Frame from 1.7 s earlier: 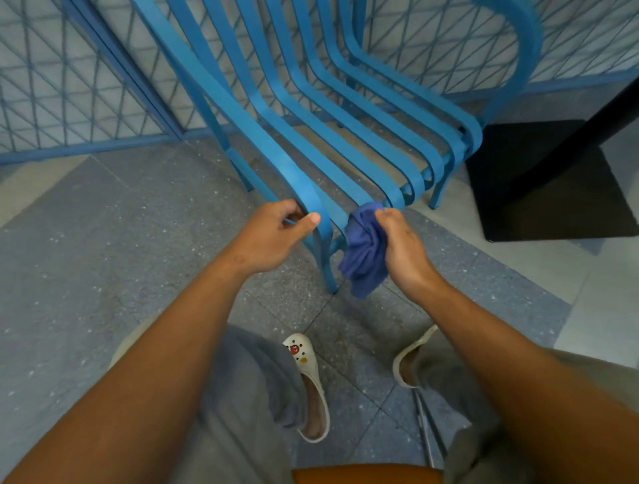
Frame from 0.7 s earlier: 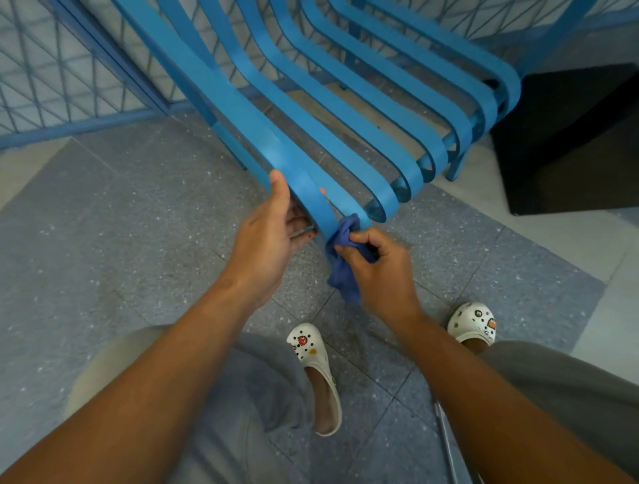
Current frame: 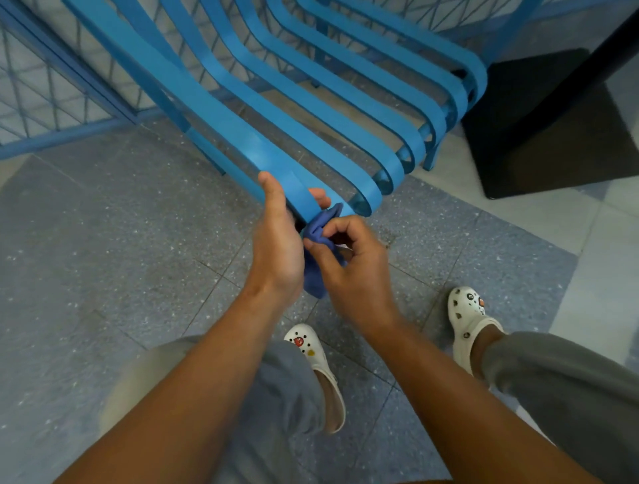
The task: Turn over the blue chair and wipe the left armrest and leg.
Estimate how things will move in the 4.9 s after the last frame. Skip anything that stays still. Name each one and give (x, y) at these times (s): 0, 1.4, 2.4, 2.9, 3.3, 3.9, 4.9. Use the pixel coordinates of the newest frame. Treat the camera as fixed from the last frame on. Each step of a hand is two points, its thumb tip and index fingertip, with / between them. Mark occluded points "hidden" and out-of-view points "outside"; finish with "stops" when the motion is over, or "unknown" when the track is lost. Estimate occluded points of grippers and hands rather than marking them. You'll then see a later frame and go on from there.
blue slatted metal chair: (295, 65) (316, 144) (318, 151) (316, 165) (300, 175) (292, 173) (285, 182)
blue cloth: (318, 247) (322, 266) (318, 260) (312, 286) (313, 277) (315, 277) (321, 290)
left hand: (264, 175)/(328, 200) (323, 228)/(321, 235) (318, 232)/(316, 249) (319, 238)/(315, 258) (322, 244)/(307, 242) (324, 246)/(306, 241) (328, 254)/(316, 254)
right hand: (309, 239)/(320, 236) (319, 256)/(320, 258) (315, 253)/(314, 260) (310, 278)/(308, 286) (324, 260)/(318, 265) (323, 259)/(320, 265) (334, 267)/(330, 271)

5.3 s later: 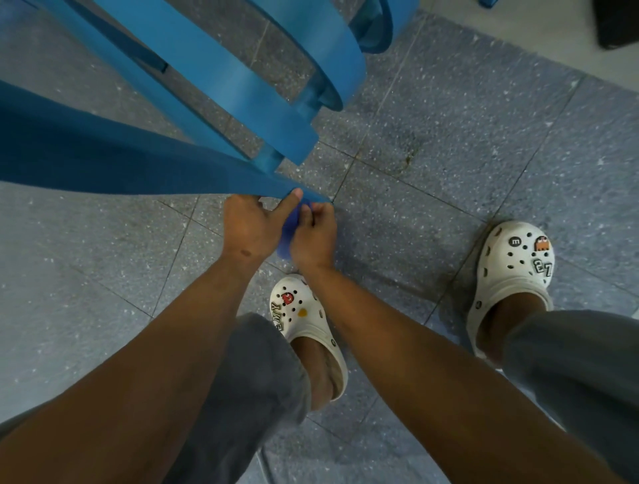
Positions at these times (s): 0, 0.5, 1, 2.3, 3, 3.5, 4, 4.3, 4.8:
blue slatted metal chair: (200, 60) (199, 59) (196, 62) (204, 66) (203, 60) (193, 18) outside outside hidden
blue cloth: (290, 232) (292, 231) (294, 228) (299, 239) (306, 240) (298, 231) (268, 234) (224, 231) (57, 172)
left hand: (296, 190)/(286, 185) (295, 190)/(284, 182) (301, 188)/(284, 186) (308, 187)/(284, 182) (308, 190)/(286, 185) (299, 195)/(296, 189) (248, 206)/(259, 215) (179, 190)/(212, 208) unknown
right hand: (308, 210)/(305, 213) (316, 203)/(312, 205) (314, 206)/(312, 208) (323, 210)/(319, 211) (330, 206)/(326, 210) (318, 202)/(311, 206) (292, 194)/(274, 192) (256, 193)/(239, 185) (40, 129)/outside

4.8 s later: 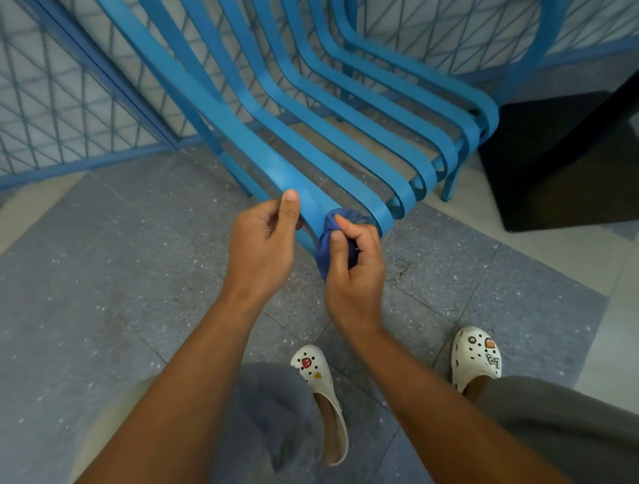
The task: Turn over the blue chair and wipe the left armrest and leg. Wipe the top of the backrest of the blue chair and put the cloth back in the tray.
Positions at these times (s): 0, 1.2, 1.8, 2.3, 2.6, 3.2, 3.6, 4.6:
blue slatted metal chair: (319, 95) (281, 42) (248, 31) (243, 32) (241, 32) (268, 53) (277, 59) (279, 49)
blue cloth: (334, 242) (322, 230) (288, 217) (293, 181) (302, 171) (390, 96) (441, 69) (438, 135)
left hand: (287, 190)/(306, 218) (278, 137)/(271, 132) (235, 130)/(224, 110) (224, 164)/(213, 123) (187, 180)/(174, 136) (169, 121)/(155, 120) (178, 132)/(148, 93) (138, 135)/(142, 96)
right hand: (338, 233)/(333, 220) (312, 188)/(305, 181) (263, 141)/(252, 144) (264, 101)/(254, 103) (274, 95)/(265, 94) (367, 22)/outside outside (452, 50)/(446, 65)

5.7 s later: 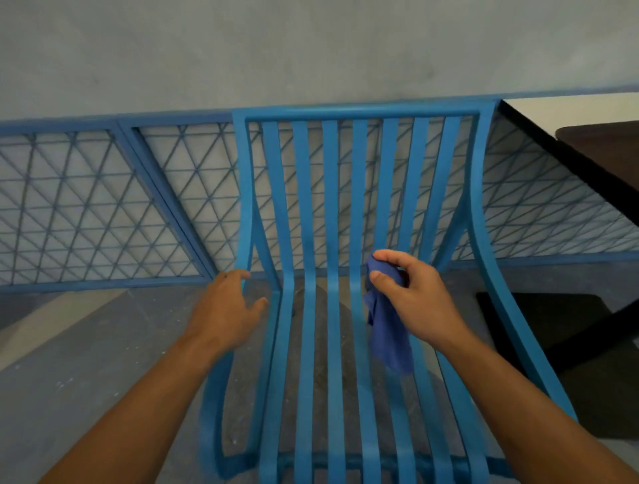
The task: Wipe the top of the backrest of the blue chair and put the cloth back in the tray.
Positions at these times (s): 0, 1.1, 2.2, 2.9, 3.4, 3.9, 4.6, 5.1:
blue slatted metal chair: (344, 294) (359, 267) (362, 267) (364, 267) (359, 268) (351, 269) (335, 271) (336, 270)
blue cloth: (386, 317) (369, 193) (395, 184) (396, 183) (390, 175) (338, 170) (275, 181) (277, 179)
left hand: (267, 296)/(247, 270) (352, 118)/(352, 102) (359, 134)/(366, 103) (360, 146)/(374, 102) (301, 134)/(309, 102) (277, 140)/(277, 102) (241, 138)/(267, 102) (240, 141)/(264, 103)
right hand: (371, 274)/(372, 255) (380, 141)/(388, 141) (402, 143)/(406, 129) (397, 133)/(394, 134) (388, 119)/(387, 116) (326, 113)/(326, 114) (285, 139)/(281, 125) (284, 149)/(287, 121)

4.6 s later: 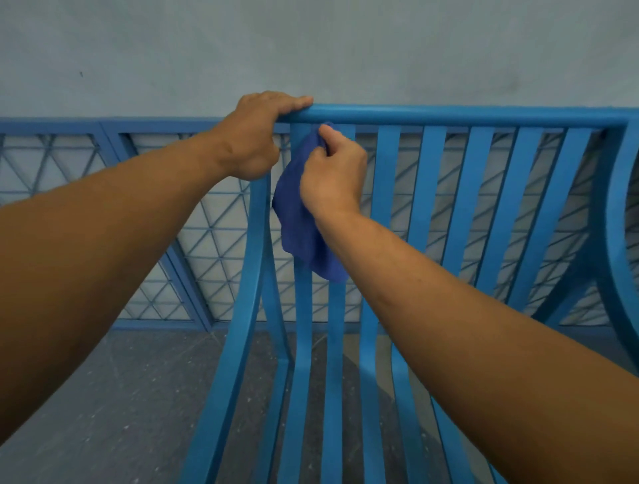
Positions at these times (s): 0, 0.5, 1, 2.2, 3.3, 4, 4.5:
blue slatted metal chair: (384, 354) (386, 352) (395, 354) (412, 402) stops
blue cloth: (302, 210) (305, 206) (373, 163) (459, 265) outside hidden hidden
left hand: (257, 145)/(299, 98) (255, 147)/(296, 98) (262, 147)/(297, 97) (343, 212)/(347, 163) outside unknown
right hand: (323, 148)/(318, 128) (320, 162)/(327, 123) (346, 130)/(336, 116) (459, 191)/(466, 171) outside unknown

